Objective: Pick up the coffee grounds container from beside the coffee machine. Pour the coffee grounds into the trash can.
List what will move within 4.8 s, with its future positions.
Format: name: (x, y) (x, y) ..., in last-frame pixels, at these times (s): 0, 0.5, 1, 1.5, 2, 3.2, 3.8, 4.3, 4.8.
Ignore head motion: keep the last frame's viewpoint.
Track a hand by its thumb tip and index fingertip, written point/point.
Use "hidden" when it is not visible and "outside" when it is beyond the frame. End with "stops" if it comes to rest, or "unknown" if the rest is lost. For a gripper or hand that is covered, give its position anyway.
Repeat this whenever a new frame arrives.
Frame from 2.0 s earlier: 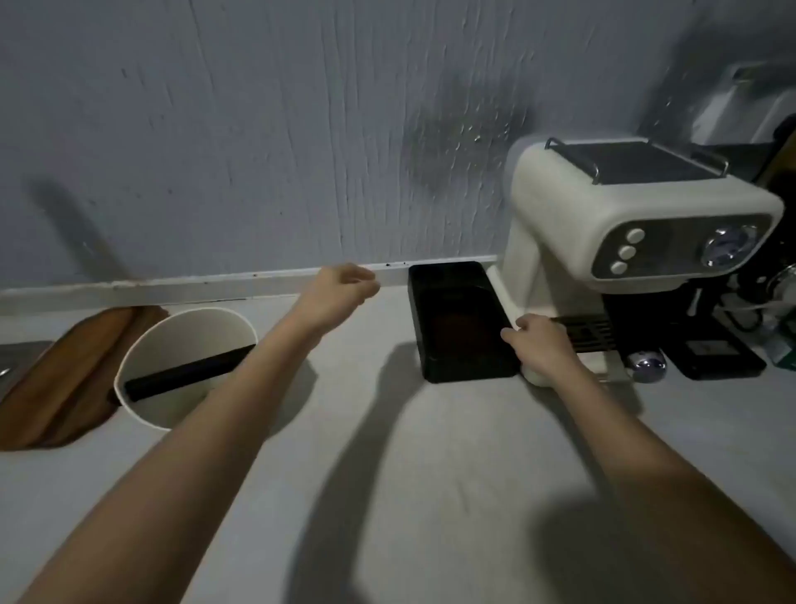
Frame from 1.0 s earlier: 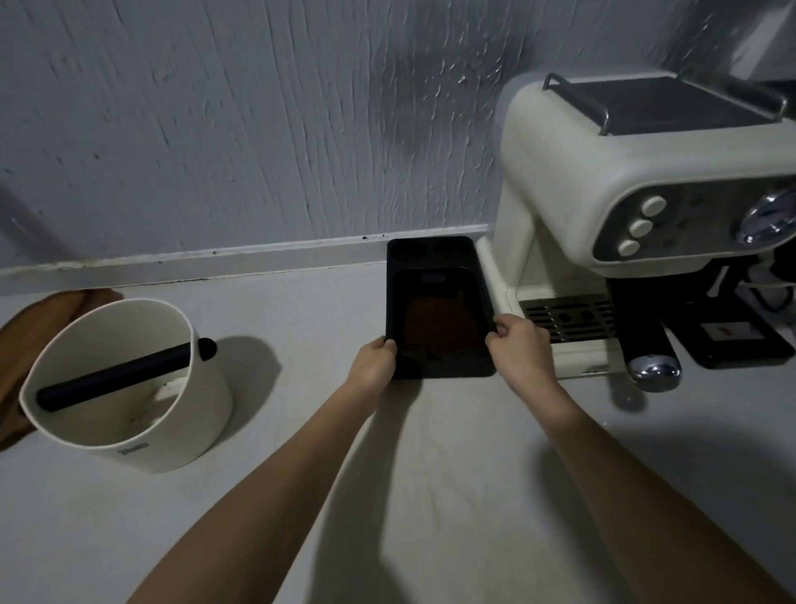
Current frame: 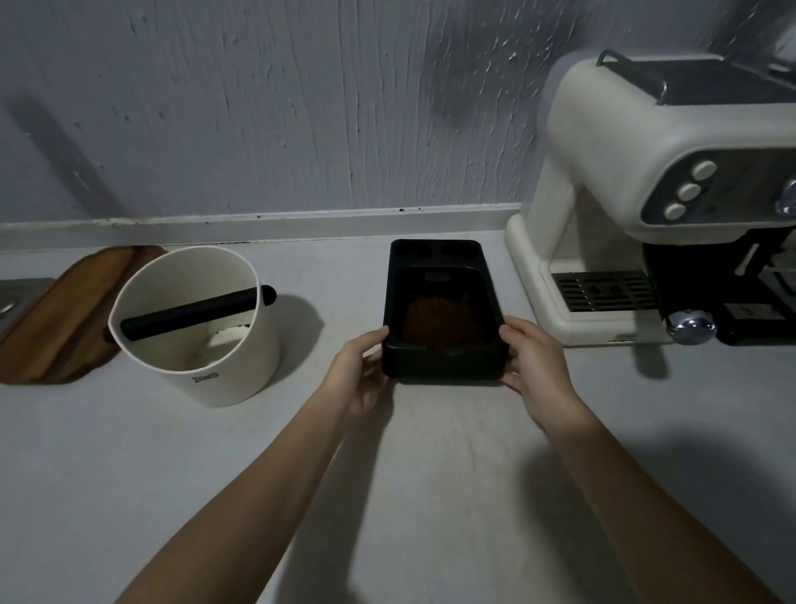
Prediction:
black rectangular coffee grounds container: (443, 309) (443, 315) (440, 285) (392, 237) (326, 237) (349, 223) (332, 202) (306, 191) (291, 180)
white bin with black crossbar: (198, 326) (198, 326) (198, 326) (198, 326) (200, 326) (258, 339) (248, 337) (247, 339) (263, 338)
left hand: (391, 332)/(398, 336) (390, 335)/(391, 324) (365, 316)/(379, 302) (242, 249)/(257, 241) (146, 272)/(149, 265) (226, 345)/(201, 312) (224, 378)/(209, 283) (212, 361)/(210, 284) (182, 295)/(215, 284)
right hand: (500, 328)/(495, 314) (481, 311)/(462, 315) (485, 275)/(461, 275) (448, 226)/(414, 221) (377, 229)/(341, 228) (367, 224)/(367, 219) (336, 219)/(364, 203) (310, 210)/(344, 190) (293, 201)/(327, 180)

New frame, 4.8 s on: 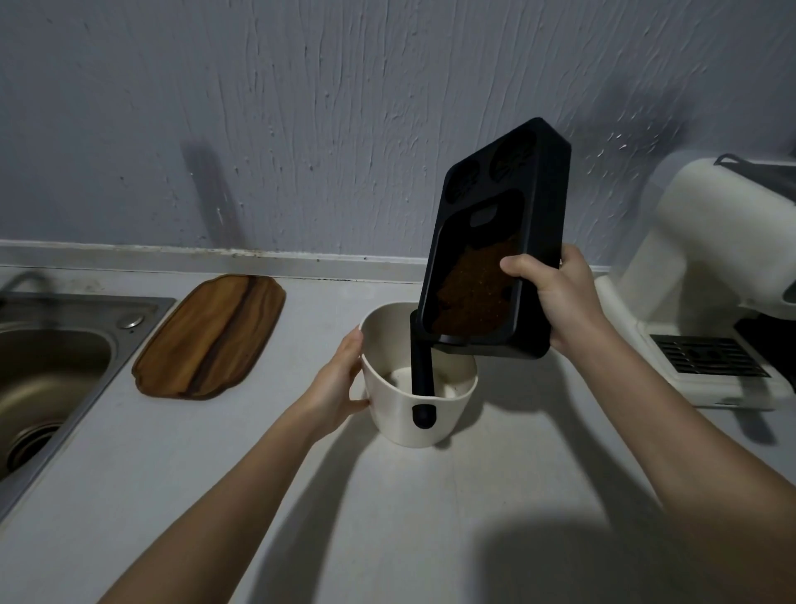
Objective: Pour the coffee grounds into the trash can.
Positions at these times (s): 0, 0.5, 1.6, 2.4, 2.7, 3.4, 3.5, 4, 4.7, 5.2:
black rectangular coffee grounds container: (495, 242) (482, 232) (466, 223) (447, 218) (445, 219) (441, 217) (446, 214) (449, 214) (439, 215) (434, 216)
right hand: (499, 259)/(525, 244) (481, 255)/(511, 231) (462, 255)/(499, 219) (447, 258)/(482, 215) (444, 259)/(482, 213) (442, 256)/(482, 205) (446, 254)/(485, 206) (449, 254)/(488, 208) (438, 257)/(478, 206) (433, 259)/(474, 204)

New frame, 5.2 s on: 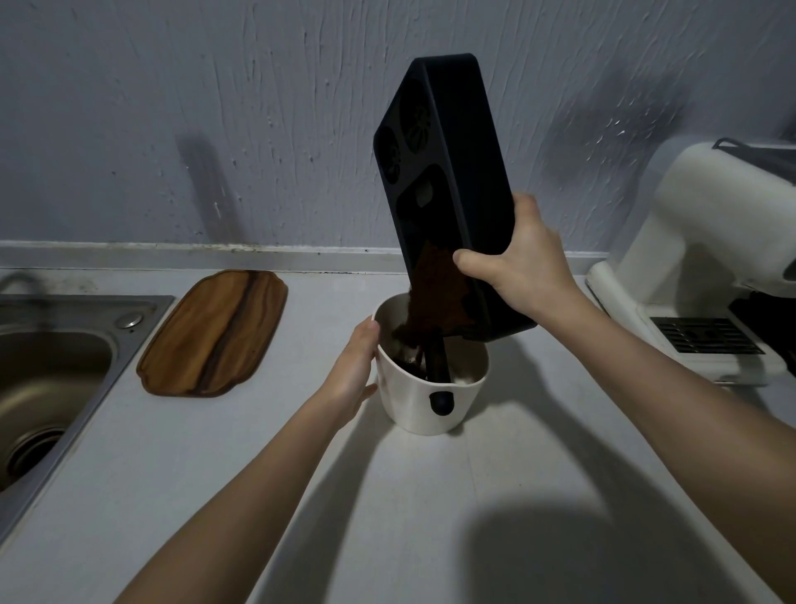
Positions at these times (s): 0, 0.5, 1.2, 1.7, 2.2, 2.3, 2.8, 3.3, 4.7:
black rectangular coffee grounds container: (450, 203) (447, 200) (439, 198) (436, 199) (426, 200) (425, 197) (418, 197) (411, 199) (387, 209)
right hand: (451, 246)/(489, 191) (450, 247)/(488, 190) (439, 252)/(476, 190) (438, 256)/(476, 192) (431, 260)/(468, 190) (430, 260)/(467, 190) (423, 262)/(459, 187) (420, 264)/(454, 187) (415, 280)/(434, 199)

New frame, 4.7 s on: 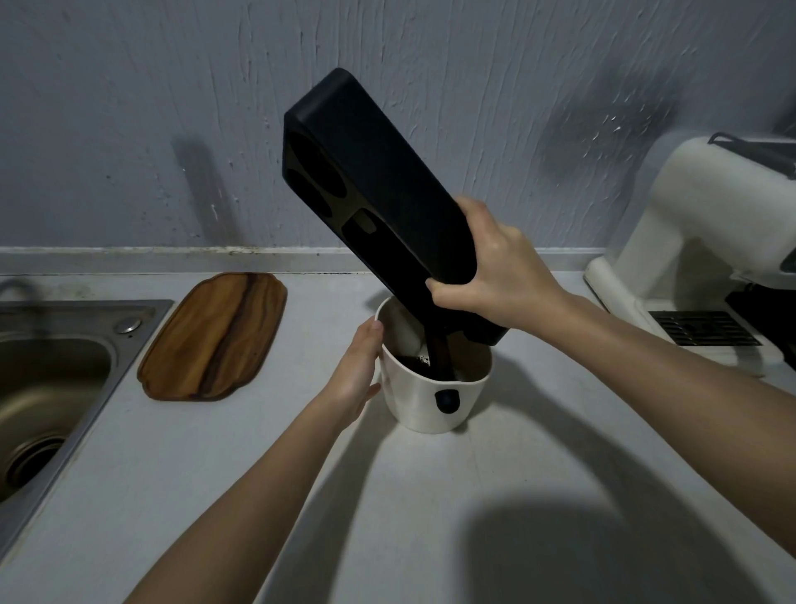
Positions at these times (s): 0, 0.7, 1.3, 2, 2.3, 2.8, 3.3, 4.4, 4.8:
black rectangular coffee grounds container: (391, 208) (374, 216) (373, 213) (361, 223) (364, 217) (376, 213) (376, 215) (506, 224) (532, 258)
right hand: (420, 279)/(437, 197) (411, 289)/(423, 205) (413, 287)/(423, 202) (414, 298)/(418, 214) (414, 295)/(420, 210) (420, 291)/(429, 203) (418, 292)/(426, 207) (524, 244)/(538, 229) (570, 261)/(555, 263)

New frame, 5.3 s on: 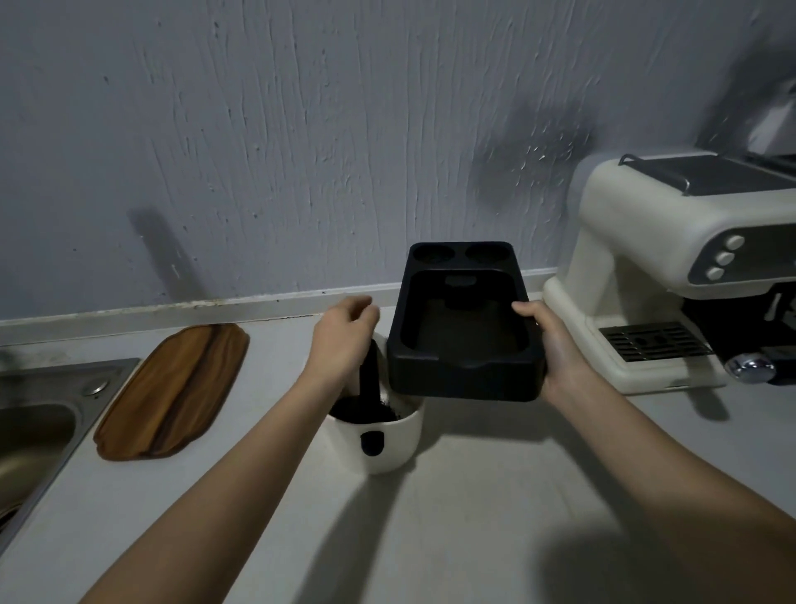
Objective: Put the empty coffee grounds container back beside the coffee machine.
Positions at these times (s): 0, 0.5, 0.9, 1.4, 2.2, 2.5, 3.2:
black rectangular coffee grounds container: (464, 320) (535, 334) (532, 355) (532, 353) (536, 346) (535, 345) (540, 328)
left hand: (371, 305)/(369, 292) (478, 343)/(487, 347) (485, 362)/(494, 356) (488, 360)/(503, 352) (508, 399)/(505, 363) (522, 404)/(493, 363) (527, 379)/(503, 343)
right hand: (505, 305)/(485, 311) (570, 313)/(554, 323) (557, 339)/(548, 352) (565, 343)/(557, 354) (584, 380)/(573, 355) (574, 395)/(583, 394) (580, 368)/(592, 362)

